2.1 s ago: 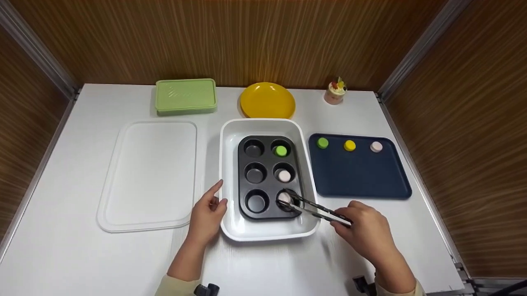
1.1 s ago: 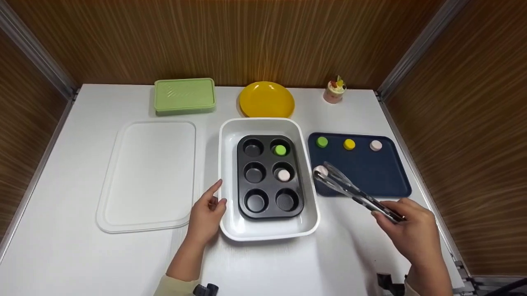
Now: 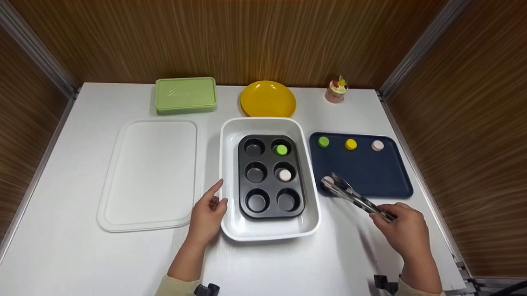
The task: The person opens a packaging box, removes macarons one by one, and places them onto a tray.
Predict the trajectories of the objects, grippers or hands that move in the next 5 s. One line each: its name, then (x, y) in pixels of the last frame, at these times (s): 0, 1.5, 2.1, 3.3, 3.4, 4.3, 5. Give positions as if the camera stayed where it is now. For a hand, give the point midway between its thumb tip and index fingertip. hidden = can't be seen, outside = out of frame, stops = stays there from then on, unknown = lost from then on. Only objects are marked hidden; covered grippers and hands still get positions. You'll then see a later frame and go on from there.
metal tongs: (359, 199) (313, 186) (307, 182) (313, 177) (318, 176) (379, 189) (378, 200)
pink macaron: (285, 175) (285, 175) (285, 175) (289, 162) (293, 160) (357, 168) (356, 183)
right hand: (377, 210) (337, 198) (329, 192) (334, 188) (339, 188) (397, 203) (395, 213)

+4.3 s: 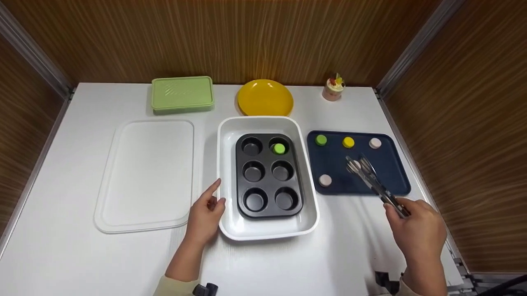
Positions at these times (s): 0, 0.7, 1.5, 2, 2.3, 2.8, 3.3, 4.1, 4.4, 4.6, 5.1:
metal tongs: (377, 187) (376, 198) (362, 180) (327, 160) (310, 152) (300, 153) (297, 152) (302, 152) (309, 152) (317, 152) (356, 152)
pink macaron: (355, 166) (353, 181) stops
green macaron: (279, 148) (279, 148) (279, 148) (279, 148) (279, 148) (279, 148) (279, 148) (282, 144) (287, 140) (294, 137) (331, 132)
right hand: (395, 200) (393, 210) (382, 194) (347, 172) (331, 164) (319, 162) (316, 162) (320, 162) (328, 164) (338, 166) (376, 167)

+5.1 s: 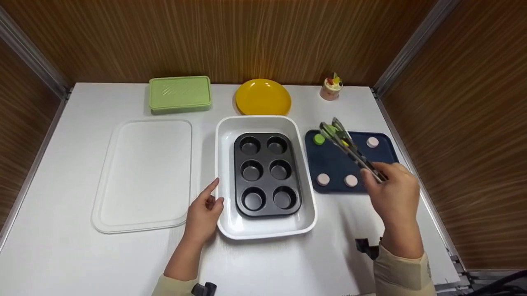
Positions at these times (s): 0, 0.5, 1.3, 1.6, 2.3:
metal tongs: (353, 151) (390, 169) (402, 195) (403, 198) (410, 178)
green macaron: (329, 131) (368, 146) (384, 178) (384, 181) (381, 182)
right hand: (372, 166) (407, 183) (421, 210) (421, 212) (426, 193)

